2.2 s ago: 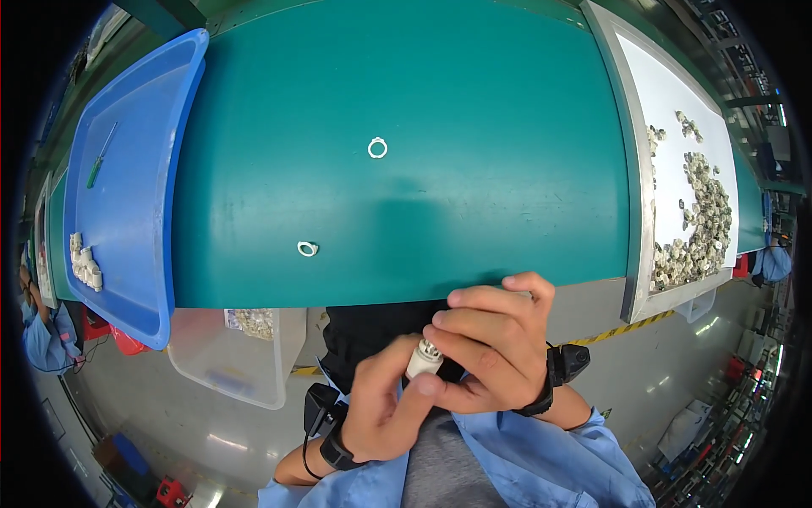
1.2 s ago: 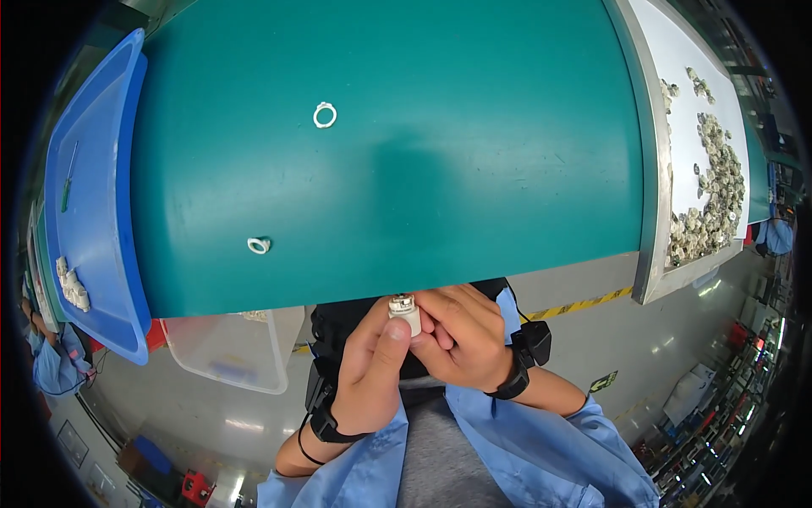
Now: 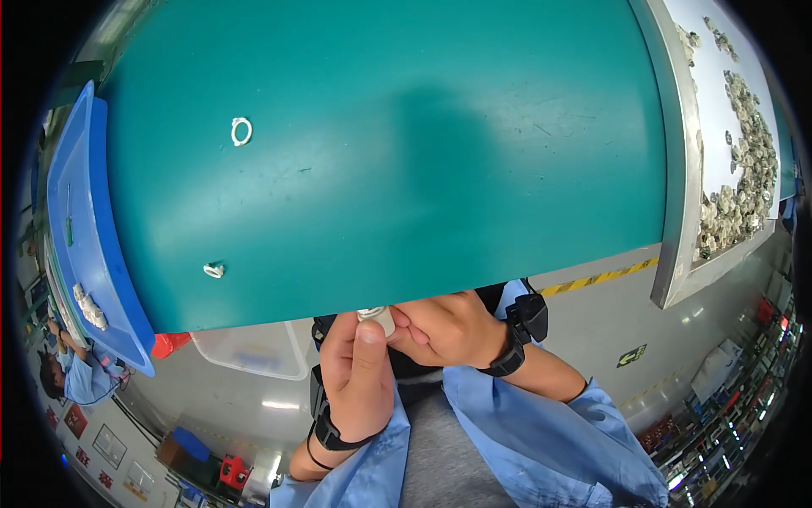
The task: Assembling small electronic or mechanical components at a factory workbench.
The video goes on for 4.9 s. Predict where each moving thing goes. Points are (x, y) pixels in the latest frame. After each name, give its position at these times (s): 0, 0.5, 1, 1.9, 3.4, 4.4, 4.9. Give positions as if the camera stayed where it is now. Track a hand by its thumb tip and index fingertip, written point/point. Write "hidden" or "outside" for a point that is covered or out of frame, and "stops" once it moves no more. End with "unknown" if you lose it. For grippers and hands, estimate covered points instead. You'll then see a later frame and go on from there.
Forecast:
white cylindrical socket with metal insert: (377, 319) (372, 333) (382, 331) (261, 192) outside stops
left hand: (356, 319)/(401, 319) (355, 324)/(398, 315) (361, 327)/(407, 327) (221, 319)/(234, 212) (58, 258)/(56, 238) (102, 297)/(99, 291) (90, 262)/(101, 244)
right hand: (376, 324)/(372, 281) (369, 318)/(371, 278) (380, 322)/(382, 284) outside (723, 92)/(714, 51) (700, 74)/(689, 50) unknown

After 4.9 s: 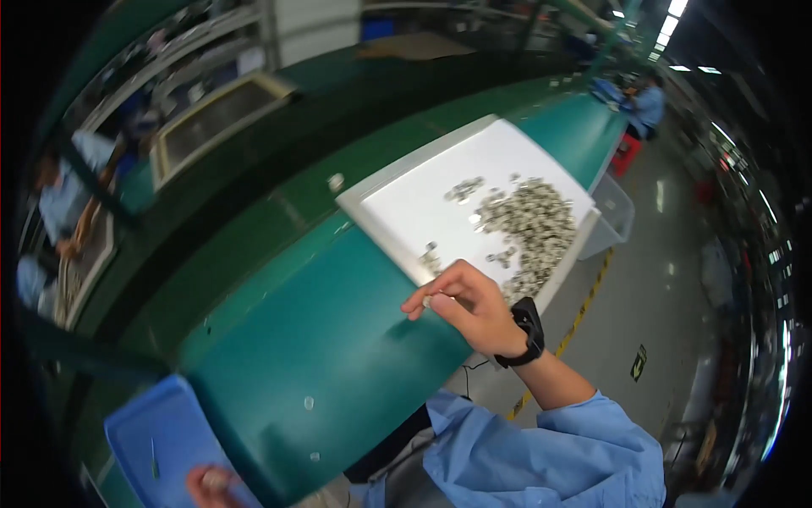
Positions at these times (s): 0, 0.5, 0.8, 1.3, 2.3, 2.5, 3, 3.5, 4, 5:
white cylindrical socket housing: (216, 480) (354, 434) (345, 436) (343, 438) (337, 439) (351, 438) (358, 434) (360, 424) (369, 434) (384, 439)
small metal and plastic insert: (428, 302) (371, 421) (366, 422) (364, 418) (371, 432) (371, 431) (374, 433) (368, 416) (375, 426) (386, 432)
left hand: (216, 471)/(212, 464) (381, 434)/(365, 403) (378, 431)/(363, 410) (380, 419)/(355, 415) (374, 441)/(367, 422) (361, 437)/(372, 424) (359, 431)/(378, 424) (371, 434)/(356, 406) (385, 437)/(363, 412) (395, 440)/(377, 420)
right hand: (439, 300)/(436, 293) (389, 430)/(382, 419) (376, 421)/(374, 410) (370, 418)/(370, 412) (379, 438)/(366, 421) (382, 434)/(364, 420) (385, 433)/(369, 423) (380, 420)/(365, 407) (385, 428)/(372, 413) (387, 434)/(385, 419)

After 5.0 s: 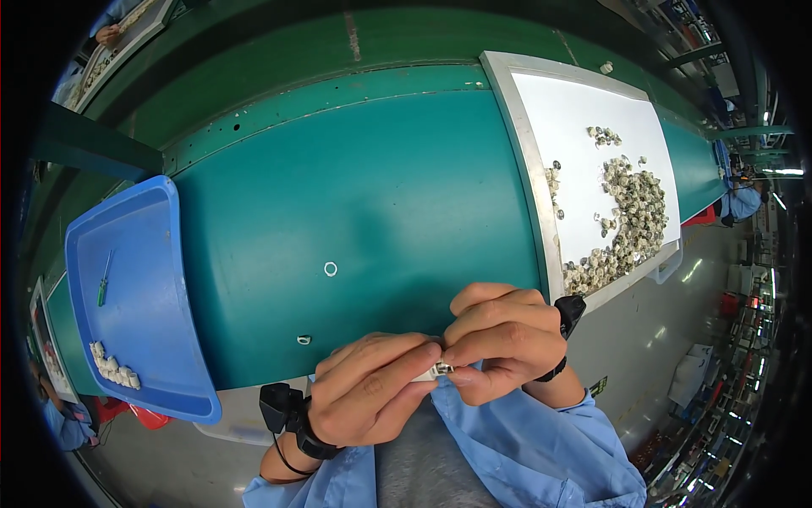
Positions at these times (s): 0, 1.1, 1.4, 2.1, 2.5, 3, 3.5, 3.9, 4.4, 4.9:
white cylindrical socket housing: (425, 372) (401, 331) (412, 337) (432, 382) (407, 358) (406, 357) (409, 365) (496, 83) (422, 31) (472, 13)
small metal and plastic insert: (441, 368) (408, 314) (413, 323) (405, 342) (402, 349) (400, 351) hidden hidden hidden hidden
left hand: (433, 376)/(432, 345) (419, 340)/(396, 313) (415, 343)/(422, 343) (423, 374)/(446, 377) (401, 362)/(425, 365) (395, 359)/(419, 352) (388, 371)/(409, 367) (421, 110)/(418, 91) (401, 50)/(395, 34) (95, 261)/(97, 246)
right hand: (441, 371)/(448, 350) (422, 327)/(427, 300) (418, 337)/(427, 314) (430, 378)/(433, 364) (407, 365)/(410, 340) (408, 365)/(408, 344) (409, 372)/(405, 349) (560, 272)/(574, 239) (565, 202)/(566, 168) (569, 201)/(568, 193)

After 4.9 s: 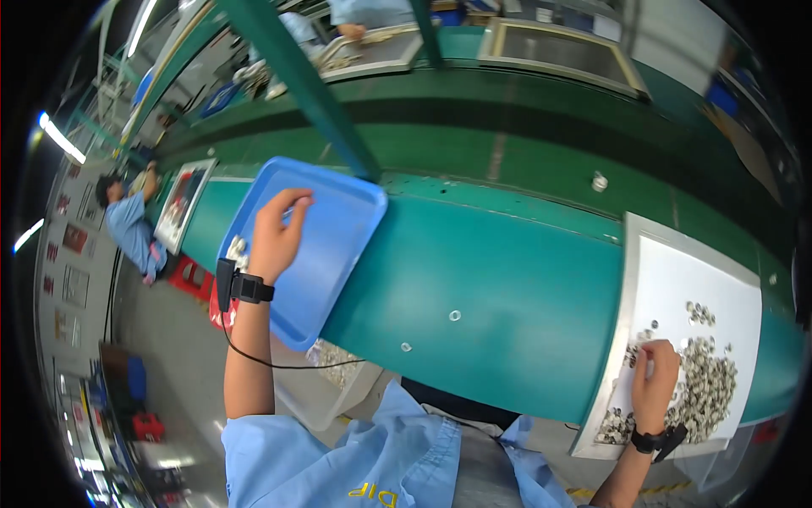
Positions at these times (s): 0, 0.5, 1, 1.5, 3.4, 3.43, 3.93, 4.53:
white cylindrical socket housing: hidden (256, 284) (272, 284) (477, 313) (477, 306) stops
left hand: (305, 200)/(310, 194) (258, 288)/(253, 278) (278, 289)/(275, 279) (475, 326)/(481, 314) (483, 365)/(491, 357) (482, 365)/(490, 357) (498, 372)/(504, 366) (491, 380)/(498, 371)
right hand: (643, 357)/(645, 350) (642, 369)/(643, 353) (644, 356)/(647, 351) (645, 358)/(647, 354) (505, 378)/(507, 362) (503, 379)/(505, 363) (511, 379)/(519, 365) (502, 386)/(504, 369)

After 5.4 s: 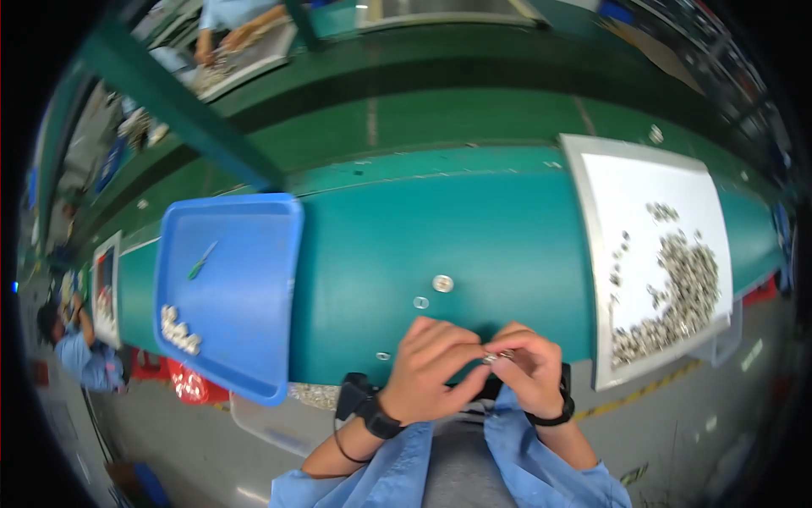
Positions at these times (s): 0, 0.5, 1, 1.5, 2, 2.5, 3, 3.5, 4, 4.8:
white cylindrical socket housing: (443, 283) (443, 283) (447, 282) (468, 330) (478, 354) (486, 359) (488, 357) (488, 357) (495, 367) (466, 394)
small metal and plastic insert: (490, 358) (484, 357) (500, 331) (498, 337) (488, 357) (495, 363) (493, 353) (490, 350) (476, 369) (460, 389)
left hand: (488, 370)/(485, 354) (478, 370)/(480, 352) (444, 298)/(441, 271) (465, 336)/(475, 306) (461, 352)/(476, 339) (470, 353)/(485, 346) (473, 349)/(485, 342) (477, 354)/(489, 350) (494, 375)/(498, 379) (461, 396)/(474, 399)
right hand: (495, 367)/(491, 349) (485, 366)/(484, 349) (499, 337)/(497, 325) (506, 340)/(506, 323) (495, 363)/(493, 347) (498, 368)/(498, 353) (495, 370)/(495, 342) (489, 361)/(505, 338) (494, 372)/(502, 357) (463, 407)/(470, 380)

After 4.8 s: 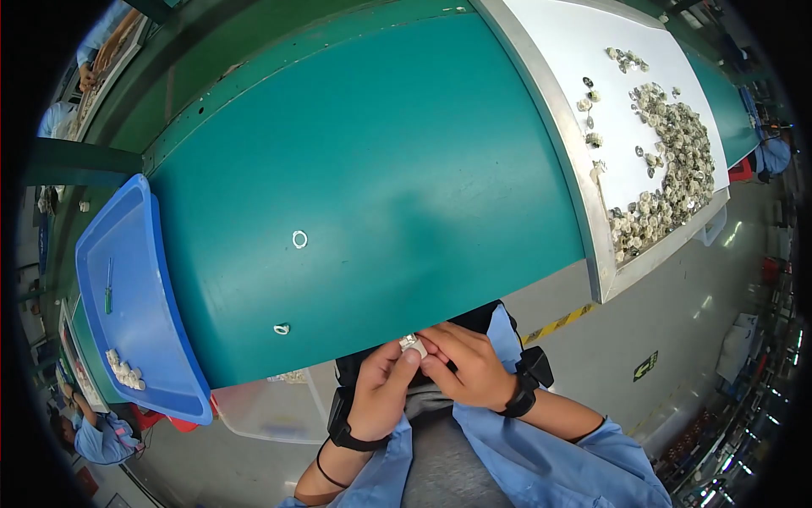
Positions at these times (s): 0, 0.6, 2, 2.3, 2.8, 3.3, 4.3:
white cylindrical socket housing: (414, 349) (412, 343) outside outside outside stops
small metal and plastic insert: (409, 340) hidden (312, 55) outside hidden hidden hidden
left hand: (411, 351)/(433, 348) (407, 349)/(424, 344) (331, 102)/(331, 80) outside (250, 110)/(245, 75) (126, 360)/(118, 363) (142, 365)/(136, 360)
right hand: (420, 363)/(417, 325) (416, 354)/(411, 322) (528, 364)/(536, 343) (628, 229)/(644, 202) (634, 163)/(642, 133) (652, 160)/(651, 152) (628, 147)/(624, 125)

